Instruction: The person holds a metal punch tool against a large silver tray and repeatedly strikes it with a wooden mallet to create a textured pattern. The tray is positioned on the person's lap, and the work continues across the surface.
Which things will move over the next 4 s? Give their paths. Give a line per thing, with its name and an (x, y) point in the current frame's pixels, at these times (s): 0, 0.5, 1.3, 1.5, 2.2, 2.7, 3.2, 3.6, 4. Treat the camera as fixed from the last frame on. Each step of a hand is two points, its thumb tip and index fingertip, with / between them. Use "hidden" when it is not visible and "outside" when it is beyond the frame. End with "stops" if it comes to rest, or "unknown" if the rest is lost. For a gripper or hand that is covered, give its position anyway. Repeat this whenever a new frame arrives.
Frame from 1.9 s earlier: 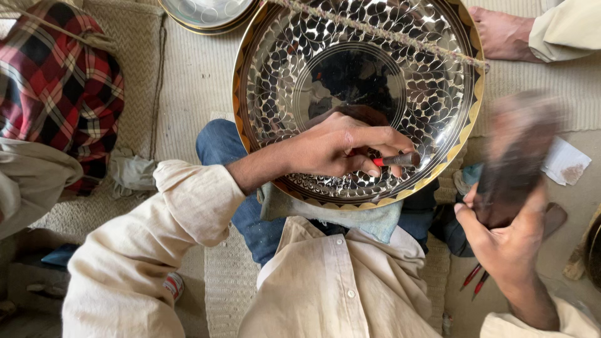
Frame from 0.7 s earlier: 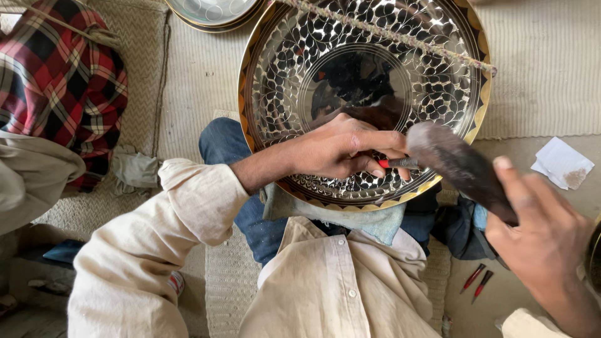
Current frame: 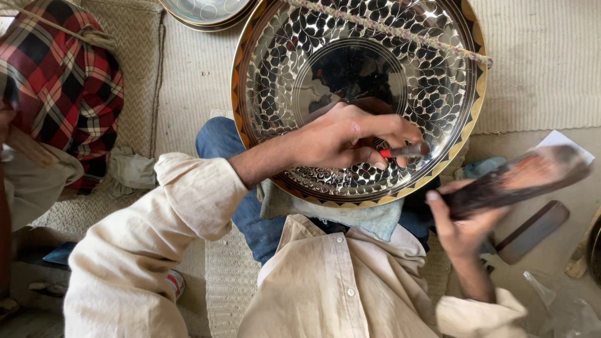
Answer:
metal punch with red band: (405, 151) (404, 157) (403, 162) (403, 162) (405, 161) (388, 110) (376, 127) (381, 131) (382, 128)
dark wooden mallet: (512, 182) (493, 167) (533, 159) (535, 159) (501, 170) (505, 157) (539, 121) (449, 120) (563, 126)
left hand: (387, 169)/(421, 137) (383, 167)/(424, 146) (382, 168)/(419, 149) (381, 168)/(419, 150) (383, 165)/(421, 146) (382, 131)/(395, 95) (377, 146)/(374, 110) (378, 146)/(381, 110) (377, 145)/(382, 110)
right hand: (436, 192)/(506, 176) (461, 198)/(517, 166) (480, 194)/(527, 153) (488, 197)/(543, 151) (502, 198)/(533, 164) (459, 188)/(504, 151) (468, 179)/(512, 155) (488, 154)/(499, 105) (503, 141)/(518, 137)

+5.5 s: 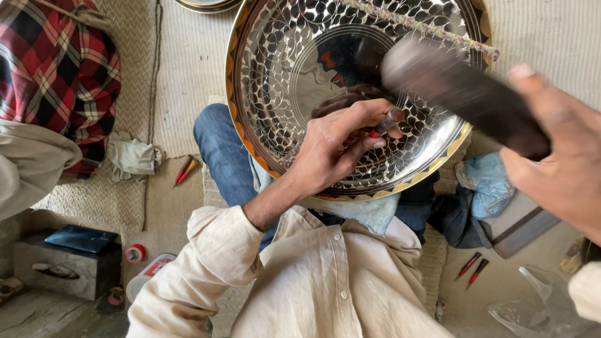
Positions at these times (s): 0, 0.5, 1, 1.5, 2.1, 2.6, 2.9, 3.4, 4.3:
metal punch with red band: (387, 123) (381, 125) (384, 115) (393, 129) (406, 184) (401, 195) (406, 185) stops
dark wooden mallet: (465, 94) (452, 108) (494, 84) (504, 157) (524, 249) (526, 253) (528, 260) (529, 209) (538, 204)
left hand: (376, 137)/(392, 102) (374, 138)/(391, 104) (371, 131)/(386, 98) (378, 156)/(397, 115) (380, 190)/(429, 177) (373, 194)/(424, 192) (380, 192)/(427, 179) (381, 188)/(429, 177) (385, 190)/(434, 171)
right hand: (512, 139)/(509, 75) (511, 142)/(508, 91) (514, 139)/(517, 129) (454, 184)/(491, 163) (464, 245)/(536, 246) (465, 238)/(535, 239) (472, 243)/(558, 251) (470, 228)/(530, 206) (469, 222)/(531, 199)

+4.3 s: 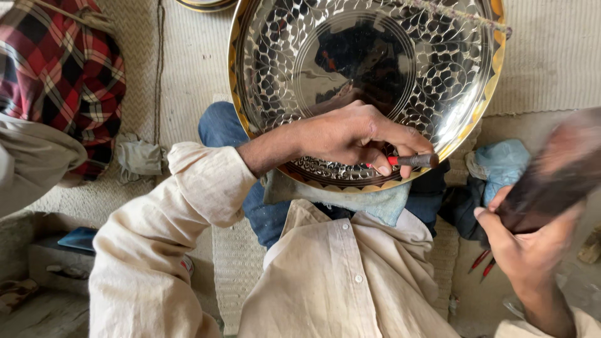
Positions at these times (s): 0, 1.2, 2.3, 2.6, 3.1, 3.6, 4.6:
metal punch with red band: (412, 161) (408, 160) (408, 151) (409, 150) stops
dark wooden mallet: (552, 177) (474, 176) (553, 208) (474, 154) (466, 146) (548, 120) (543, 121)
left hand: (390, 170)/(440, 145) (376, 158)/(430, 152) (388, 165)/(423, 137) (386, 160)/(429, 139) (391, 158)/(417, 136) (393, 162)/(422, 128) (391, 160)/(425, 131)
right hand: (479, 202)/(544, 171) (499, 209)/(515, 178) (499, 201)/(589, 193) (485, 208)/(515, 176) (500, 184)/(509, 142) (487, 181)/(537, 125) (491, 180)/(539, 124)

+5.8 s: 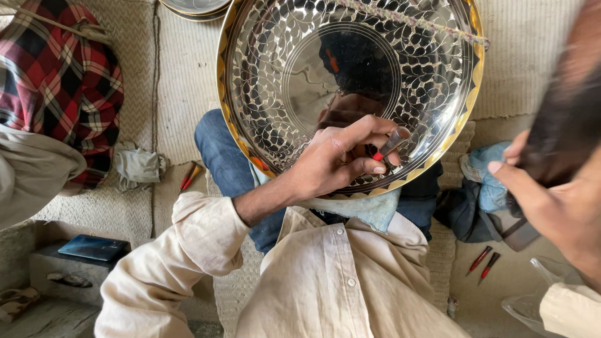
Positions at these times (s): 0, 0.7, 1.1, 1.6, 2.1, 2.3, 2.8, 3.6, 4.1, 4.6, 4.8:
metal punch with red band: (392, 144) (392, 137) (392, 135) (392, 136) (389, 142) (390, 142) (389, 122) (400, 162) (397, 163) (402, 165) (402, 166)
dark wooden mallet: (568, 108) (480, 106) (471, 99) (492, 96) (452, 126) (453, 123) (533, 168) (539, 245) (462, 176) (549, 170) (536, 174)
left hand: (381, 168)/(401, 129) (384, 158)/(400, 120) (387, 158)/(401, 117) (387, 160)/(399, 118) (387, 161)/(399, 119) (385, 160)/(396, 119) (379, 150)/(396, 109) (379, 170)/(421, 149) (380, 172)/(421, 149) (379, 170)/(422, 152) (372, 164)/(423, 154)
right hand: (495, 165)/(516, 155) (499, 167)/(511, 110) (497, 149)/(506, 86) (492, 164)/(518, 78) (512, 158)/(487, 101) (509, 160)/(490, 100) (450, 179)/(514, 156) (488, 222)/(594, 228) (474, 209)/(517, 183) (490, 206)/(529, 175) (493, 208)/(525, 174)

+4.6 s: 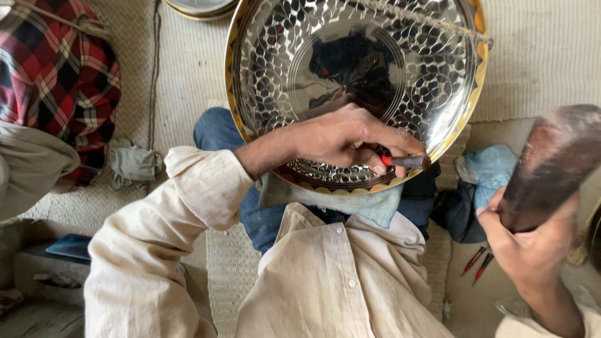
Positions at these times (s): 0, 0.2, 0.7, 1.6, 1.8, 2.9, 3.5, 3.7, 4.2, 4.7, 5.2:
metal punch with red band: (407, 161) (407, 162) (407, 165) (410, 160) (412, 159) (416, 148) (418, 149) (419, 150) (418, 154) (421, 130) (416, 146)
dark wooden mallet: (549, 169) (537, 173) (510, 179) (524, 171) (546, 220) (558, 146) (519, 155) (496, 166) (559, 152) (530, 207) (559, 175)
left hand: (383, 166)/(428, 148) (376, 161)/(429, 150) (384, 171)/(426, 150) (389, 164)/(435, 146) (386, 164)/(433, 147) (398, 161)/(436, 133) (397, 159)/(439, 136) (393, 157)/(437, 137) (395, 162)/(437, 137) (404, 153)/(440, 114) (398, 159)/(438, 132)
right hand: (490, 205)/(530, 174) (494, 207)/(527, 173) (496, 207)/(533, 166) (500, 196)/(567, 175) (496, 197)/(560, 187) (498, 190)/(540, 157) (503, 193)/(530, 154) (504, 194)/(546, 146) (507, 194)/(554, 152) (452, 198)/(495, 191) (482, 210)/(566, 189)

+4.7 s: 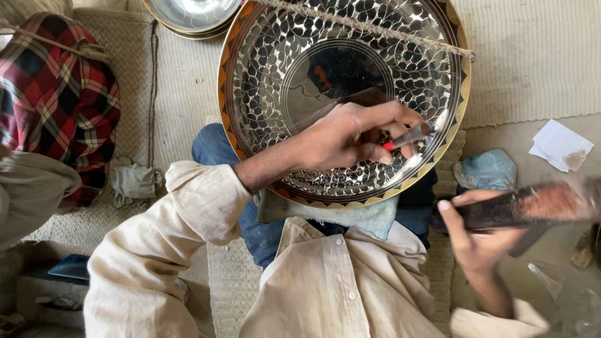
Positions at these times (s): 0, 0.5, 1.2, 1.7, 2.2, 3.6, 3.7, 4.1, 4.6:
metal punch with red band: (408, 137) (403, 153) (404, 154) (402, 157) (405, 155) (403, 160) (402, 160) (406, 181) (406, 184)
dark wooden mallet: (521, 207) (547, 176) (536, 149) (460, 158) (548, 140) (505, 192) (513, 176) (555, 219) (557, 208)
left hand: (393, 160)/(424, 122) (387, 166)/(422, 139) (387, 167)/(423, 141) (386, 167)/(422, 145) (383, 166)/(422, 141) (384, 183)/(414, 143) (387, 182)/(424, 145) (386, 196)/(429, 168) (384, 200)/(427, 173)
right hand: (445, 202)/(486, 193) (475, 212)/(555, 188) (470, 196)/(508, 171) (477, 192)/(517, 159) (483, 186)/(519, 159) (434, 197)/(479, 182) (438, 200)/(482, 184) (495, 233)/(582, 221) (491, 227)/(521, 213)

